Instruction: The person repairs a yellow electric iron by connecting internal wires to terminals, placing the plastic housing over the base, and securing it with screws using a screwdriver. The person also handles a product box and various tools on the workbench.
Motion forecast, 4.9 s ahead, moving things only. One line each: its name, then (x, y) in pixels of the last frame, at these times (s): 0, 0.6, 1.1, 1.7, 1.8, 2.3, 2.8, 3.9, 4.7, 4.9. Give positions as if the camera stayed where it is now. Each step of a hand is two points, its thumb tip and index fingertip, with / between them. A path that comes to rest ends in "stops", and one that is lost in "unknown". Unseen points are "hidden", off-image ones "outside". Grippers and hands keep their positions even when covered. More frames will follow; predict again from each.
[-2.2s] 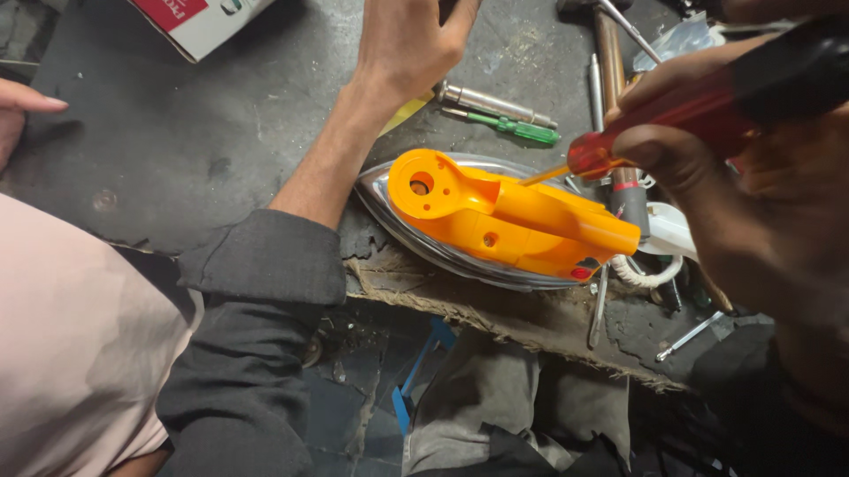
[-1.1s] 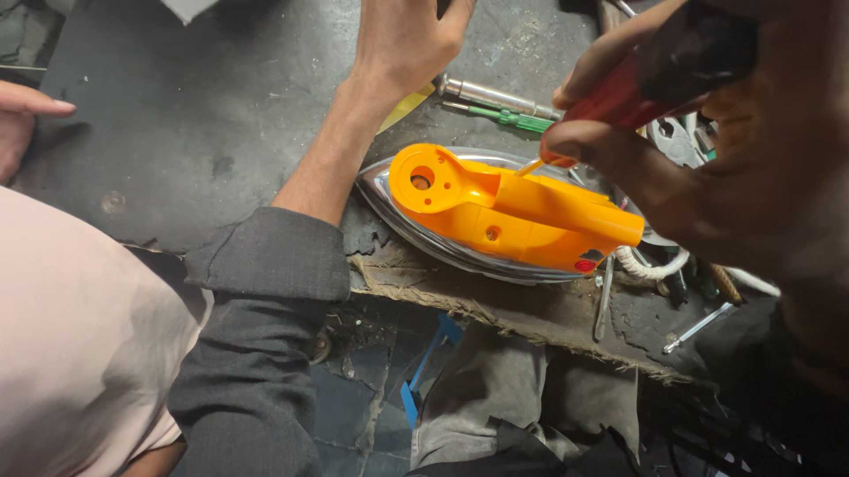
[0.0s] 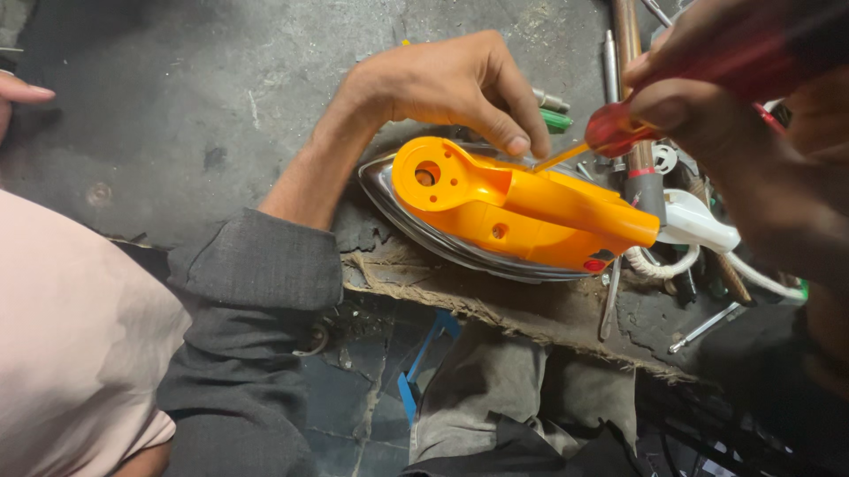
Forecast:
yellow electric iron: (507, 211) (514, 208) (516, 208) (521, 201) (510, 205) (518, 202) (517, 206) (512, 202) (504, 202) (504, 202)
red screwdriver with black-taped handle: (690, 77) (690, 73) (690, 81) (700, 75) (692, 78) (675, 65) (669, 84) (693, 87) hidden hidden
left hand: (520, 160)/(542, 143) (526, 171)/(545, 156) (524, 172)/(543, 157) (522, 171)/(538, 165) (512, 176)/(527, 169) (513, 184)/(528, 177) stops
right hand: (633, 95)/(645, 74) (637, 92)/(633, 77) (640, 106)/(648, 92) (638, 135)/outside (636, 130)/outside (628, 126)/outside (620, 141)/(693, 1) (632, 142)/outside (638, 148)/(701, 27) (638, 147)/(699, 36)

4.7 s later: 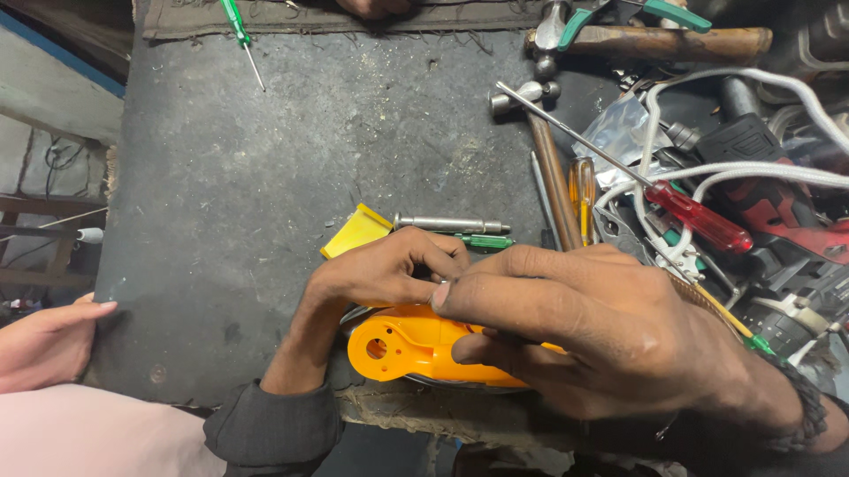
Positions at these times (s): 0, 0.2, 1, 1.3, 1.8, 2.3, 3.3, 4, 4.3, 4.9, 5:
yellow electric iron: (438, 348) (438, 348) (436, 348) (437, 349) (437, 341) (492, 416) outside (413, 420) stops
red screwdriver with black-taped handle: hidden hidden hidden hidden (485, 324) (488, 323) outside (461, 415) (473, 405) (481, 425) (483, 434)
left hand: (451, 311)/(472, 297) (452, 311)/(472, 298) (447, 312)/(470, 298) (449, 313)/(474, 298) (443, 276)/(462, 263) (323, 435)/(354, 439) (444, 358)/(466, 362) (407, 216)/(417, 236) (454, 145)/(464, 162) (464, 172)/(459, 181) (464, 173)/(457, 181)
right hand: (476, 355)/(459, 296) (478, 352)/(462, 299) (467, 355)/(455, 309) (474, 356)/(457, 310) (473, 346)/(444, 290) (473, 342)/(421, 292) outside (451, 427)/(402, 401) (451, 417)/(413, 381) (453, 442)/(420, 395) (460, 448)/(429, 403)

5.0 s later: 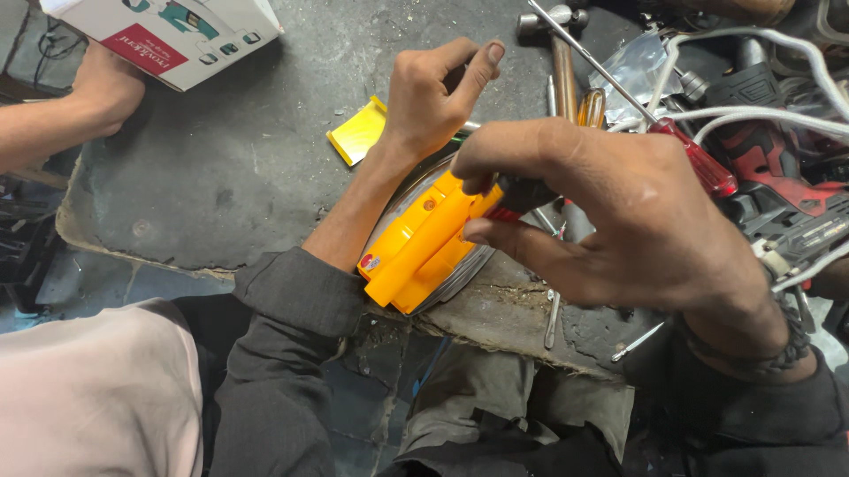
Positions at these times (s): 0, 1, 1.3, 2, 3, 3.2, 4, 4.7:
red screwdriver with black-taped handle: (511, 204) (507, 211) (505, 213) (512, 209) (508, 226) (506, 225) (494, 226) (493, 220)
right hand: (481, 235)/(474, 157) (480, 241)/(461, 169) (480, 245)/(466, 178) (484, 236)/(491, 164) (473, 248)/(477, 187) (478, 251)/(480, 191) (465, 252)/(448, 182) (462, 257)/(432, 182)

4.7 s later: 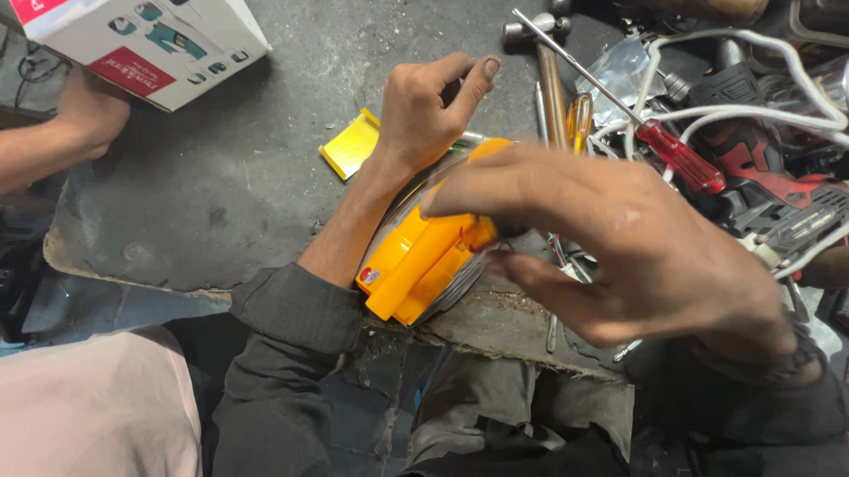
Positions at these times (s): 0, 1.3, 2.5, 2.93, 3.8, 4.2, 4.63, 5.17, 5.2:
red screwdriver with black-taped handle: (494, 232) (507, 226) (512, 229) (506, 224) (514, 232) (512, 241) (522, 233) (517, 255) (517, 253)
left hand: (494, 69)/(470, 94) (497, 63)/(483, 84) (521, 150)/(527, 144) (517, 150)/(524, 139) (523, 144)/(528, 139) (525, 142)/(525, 141) (523, 144)/(521, 145) (526, 129)/(539, 140) (528, 133)/(540, 144)
right hand: (463, 269)/(432, 197) (514, 270)/(471, 202) (471, 245)/(469, 151) (492, 254)/(468, 186) (501, 271)/(466, 206) (488, 275)/(468, 196) (481, 252)/(460, 156) (489, 271)/(449, 187) (478, 266)/(442, 172)

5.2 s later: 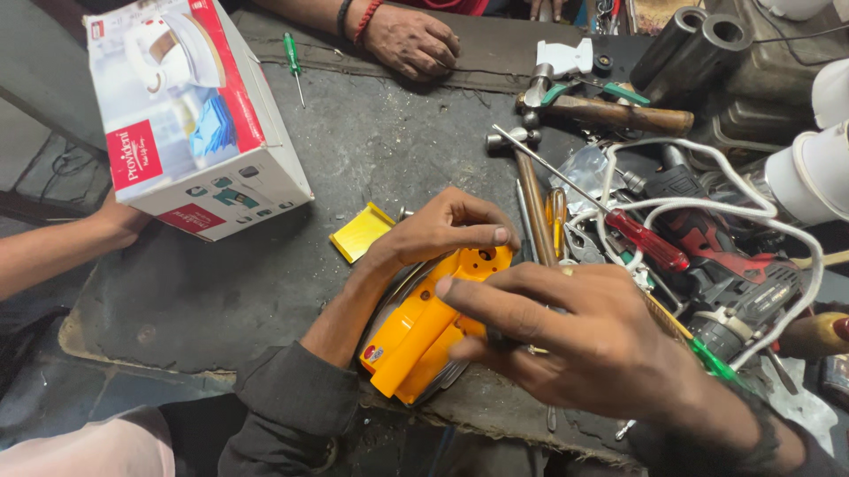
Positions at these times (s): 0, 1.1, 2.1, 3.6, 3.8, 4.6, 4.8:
yellow electric iron: (430, 322) (423, 323) (431, 320) (434, 311) (423, 323) (419, 320) (410, 338)
red screwdriver with black-taped handle: (494, 335) (482, 296) (504, 286) (470, 335) (476, 315) (470, 312) (477, 312)
left hand: (502, 236)/(513, 243) (504, 243)/(510, 245) (504, 241)/(509, 244) (500, 252)/(506, 254) stops
right hand: (464, 347)/(433, 272) (431, 334)/(409, 276) (448, 304)/(440, 263) (472, 364)/(419, 338) (448, 321)/(440, 277) (466, 348)/(444, 330) (423, 373)/(435, 328)

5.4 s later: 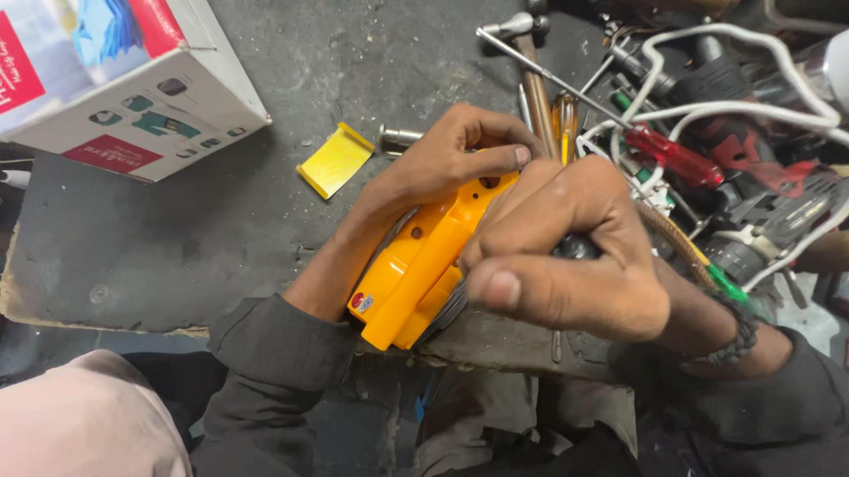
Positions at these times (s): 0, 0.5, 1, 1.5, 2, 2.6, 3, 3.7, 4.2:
red screwdriver with black-taped handle: (568, 249) (573, 269) (522, 271) (515, 288) (550, 270) (533, 256) (485, 277) (519, 282) (505, 306)
left hand: (521, 159)/(537, 157) (523, 164)/(538, 166) (514, 138)/(540, 151) (509, 131)/(538, 146) (517, 126)/(517, 178) (519, 122)/(511, 177) (522, 120)/(512, 184) (520, 122)/(513, 180) (524, 114)/(516, 180)
right hand: (462, 285)/(558, 302) (473, 275)/(534, 335) (453, 298)/(475, 316) (448, 251)/(461, 304) (495, 341)/(570, 327) (433, 244)/(448, 279) (404, 327)/(504, 305) (418, 259)/(428, 275) (423, 363)/(512, 345)

